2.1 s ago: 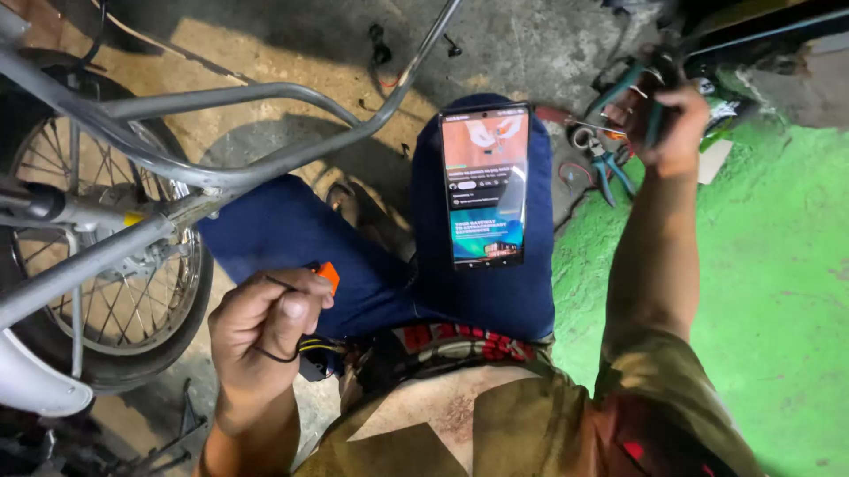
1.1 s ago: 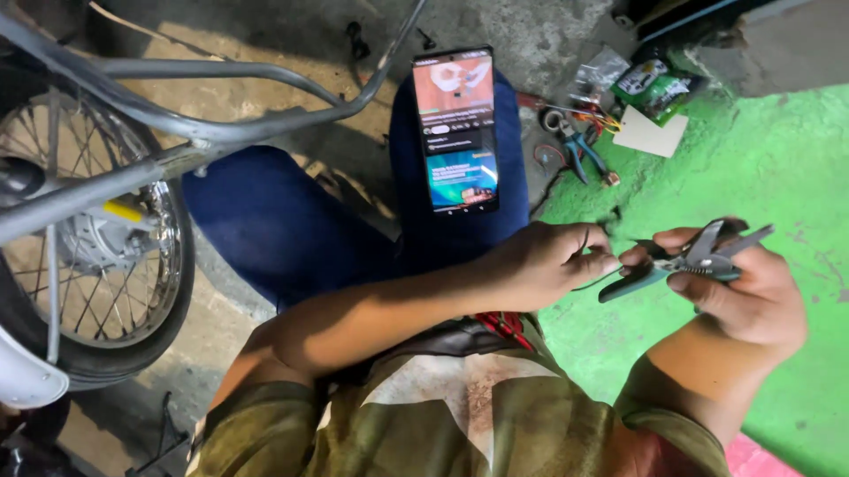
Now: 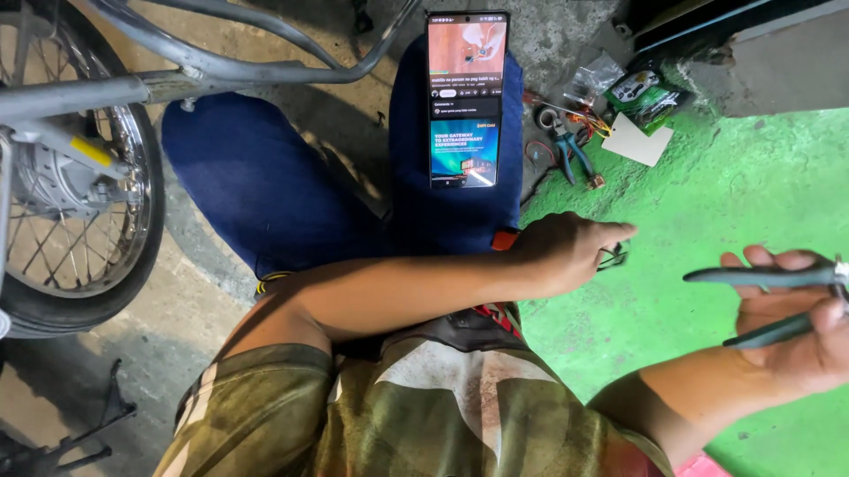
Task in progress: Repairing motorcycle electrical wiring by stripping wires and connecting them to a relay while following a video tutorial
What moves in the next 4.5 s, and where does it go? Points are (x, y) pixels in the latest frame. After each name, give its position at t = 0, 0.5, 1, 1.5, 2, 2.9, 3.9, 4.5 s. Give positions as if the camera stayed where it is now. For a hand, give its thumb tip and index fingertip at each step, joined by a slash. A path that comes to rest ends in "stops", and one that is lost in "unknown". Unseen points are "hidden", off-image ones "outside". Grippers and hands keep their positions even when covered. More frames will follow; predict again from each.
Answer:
wire stripper with dark green handles: (809, 291) (704, 230) (560, 211) (529, 207) (526, 209) (529, 238) (613, 217) (553, 298)
left hand: (602, 244)/(634, 227) (554, 277)/(588, 266) (481, 236)/(503, 241) (477, 224)/(488, 246) (468, 219)/(466, 254) (495, 246)/(512, 249) (474, 252)/(504, 239) (473, 248)/(487, 226)
right hand: (833, 307)/(799, 264) (652, 248)/(730, 162) (552, 214)/(549, 145) (523, 209)/(515, 147) (517, 215)/(514, 146) (514, 242)/(517, 186) (575, 220)/(604, 175) (461, 297)/(499, 272)

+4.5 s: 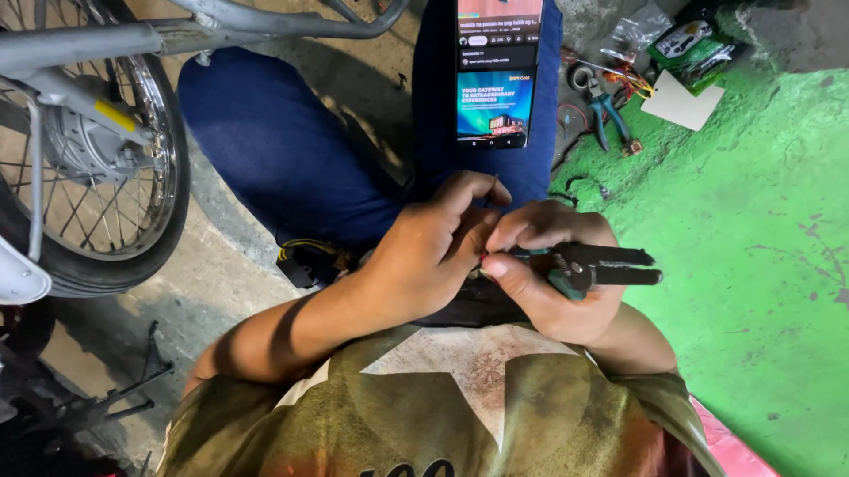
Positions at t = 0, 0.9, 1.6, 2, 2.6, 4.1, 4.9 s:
wire stripper with dark green handles: (581, 268) (548, 212) (535, 207) (540, 212) (565, 250) hidden hidden
orange relay with black wires: hidden hidden hidden hidden hidden (435, 211) (413, 205)
left hand: (494, 213)/(511, 190) (488, 219)/(502, 218) (483, 206)/(489, 217) (493, 207)/(500, 213) (539, 230)/(552, 242) (416, 142)/(456, 115) (370, 126)/(399, 137)
right hand: (481, 266)/(523, 239) (540, 211)/(539, 157) (524, 203)/(527, 151) (528, 210)/(530, 164) (532, 275)/(536, 253) (425, 261)/(426, 222) (408, 248)/(399, 207)

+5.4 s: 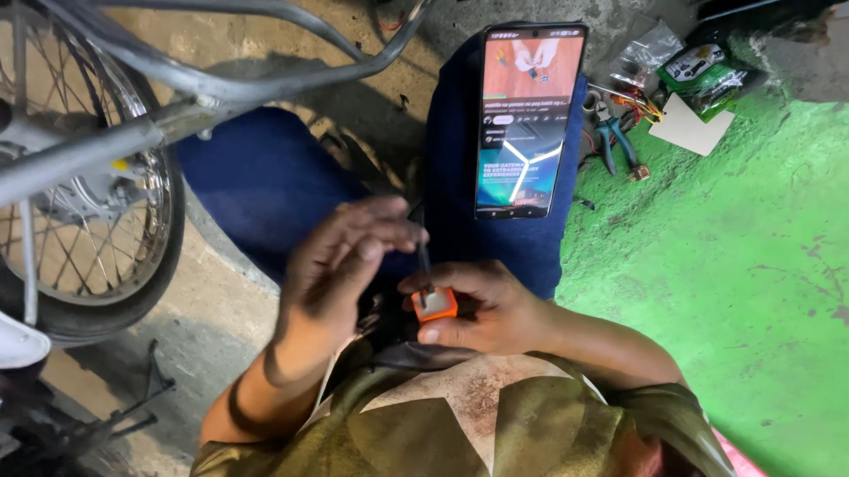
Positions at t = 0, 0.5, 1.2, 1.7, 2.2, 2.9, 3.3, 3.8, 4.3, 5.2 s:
orange relay with black wires: (434, 303) (432, 311) hidden hidden hidden hidden hidden (345, 273) (337, 281) (344, 280)
black module with yellow and red wires: (307, 316) (307, 316) (291, 308) (244, 260) (233, 266) (280, 301) (287, 297) (273, 316) (258, 338) hidden
left hand: (374, 247)/(397, 206) (165, 348)/(173, 304) (297, 330)/(270, 306) (244, 300)/(230, 280) (250, 287)/(225, 287) (306, 333)/(281, 301) (300, 304)/(292, 291) (278, 288)/(288, 278) (227, 329)/(242, 318) (256, 382)/(283, 360)
right hand: (425, 339)/(408, 287) (425, 327)/(428, 293) (347, 315)/(334, 283) (337, 290)/(332, 284) (305, 300)/(299, 293) (303, 325)/(293, 315) (307, 313)/(295, 300) (313, 302)/(299, 266) (333, 300)/(325, 263) (343, 300)/(338, 264)

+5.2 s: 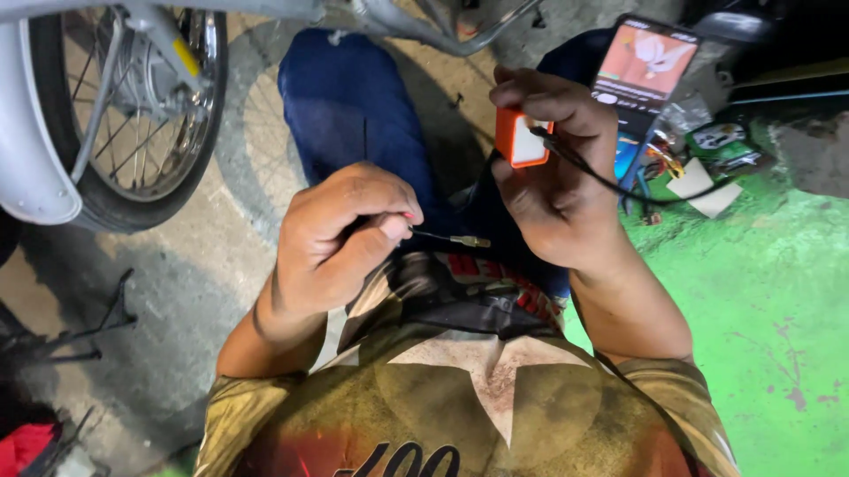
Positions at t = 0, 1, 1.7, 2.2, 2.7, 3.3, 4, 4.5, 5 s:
wire stripper with dark green handles: hidden hidden hidden hidden (712, 225) (571, 216) (737, 243) (729, 279) (670, 278)
orange relay with black wires: (523, 136) (465, 180) hidden hidden (537, 245) (520, 199) hidden hidden hidden
black module with yellow and red wires: hidden (400, 210) (380, 235) (419, 253) (440, 257) (465, 262) (488, 243) (526, 272) (528, 337)
left hand: (401, 219)/(416, 216) (422, 162)/(438, 162) (409, 182)/(423, 189) (437, 213)/(433, 226) (462, 277)/(459, 287) (473, 241)/(474, 248) (522, 196)/(524, 207) (569, 221)/(570, 252) (603, 303)/(580, 327)
right hand: (505, 161)/(532, 114) (435, 215)/(467, 153) (480, 185)/(480, 161) (460, 225)/(449, 211) (542, 271)/(541, 275) (556, 221)/(556, 225) (705, 275)/(723, 243) (714, 281)/(748, 200) (689, 308)/(694, 187)

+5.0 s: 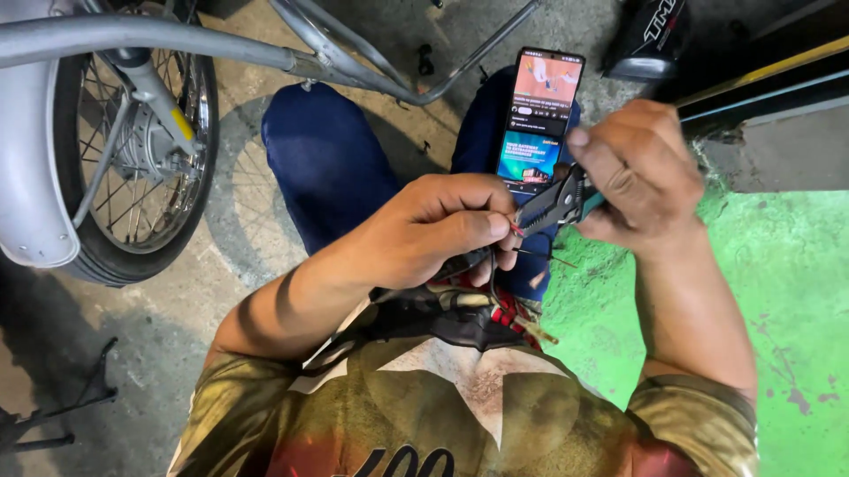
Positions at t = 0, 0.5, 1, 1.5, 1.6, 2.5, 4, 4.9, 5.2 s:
wire stripper with dark green handles: (560, 203) (554, 207) (546, 201) (546, 200) (546, 199) (536, 240) (567, 239) stops
black module with yellow and red wires: (458, 262) (471, 257) (474, 253) (475, 252) (475, 251) hidden (513, 264) stops
left hand: (507, 220)/(500, 251) (502, 214)/(512, 237) (500, 208)/(515, 224) (503, 203)/(520, 221) (502, 205)/(520, 219) (503, 234)/(506, 257) (536, 233)/(547, 251) stops
right hand: (585, 230)/(571, 140) (567, 232)/(573, 144) (562, 220)/(567, 141) (558, 222)/(568, 137) (560, 226)/(568, 137) (525, 246)/(528, 195) (564, 240)/(565, 203) stops

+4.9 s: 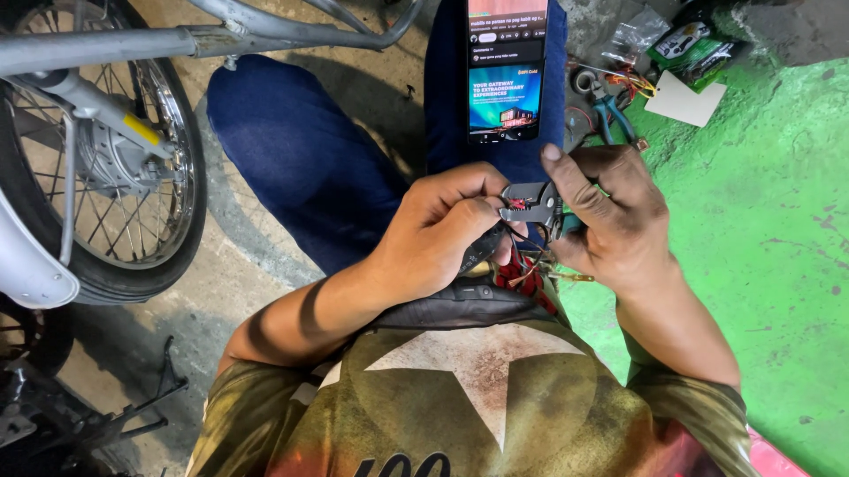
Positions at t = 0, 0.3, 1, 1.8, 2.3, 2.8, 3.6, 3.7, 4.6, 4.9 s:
wire stripper with dark green handles: (541, 207) (540, 206) (534, 215) (603, 182) hidden hidden hidden hidden hidden hidden
orange relay with black wires: hidden hidden hidden (506, 191) (507, 192) (553, 147) (550, 153) (547, 155) hidden hidden
black module with yellow and red wires: (483, 246) (481, 246) (484, 245) (470, 231) (475, 273) (493, 257) (521, 235) (507, 224) (498, 207) hidden
left hand: (508, 202)/(527, 223) (507, 201)/(525, 221) (505, 204)/(519, 226) (488, 186)/(508, 202) (499, 234)/(507, 259) (497, 292)/(505, 300) (536, 193)/(552, 215) (529, 177)/(542, 197) (521, 153)/(527, 178) (510, 152)/(523, 172)
right hand: (548, 199)/(543, 152) (545, 202)/(541, 155) (536, 224)/(533, 171) (592, 199)/(612, 183) (491, 220)/(486, 169) (523, 196)/(567, 146) (569, 207)/(557, 116) (634, 218)/(625, 126) (554, 205)/(540, 188) (549, 169)/(543, 155)

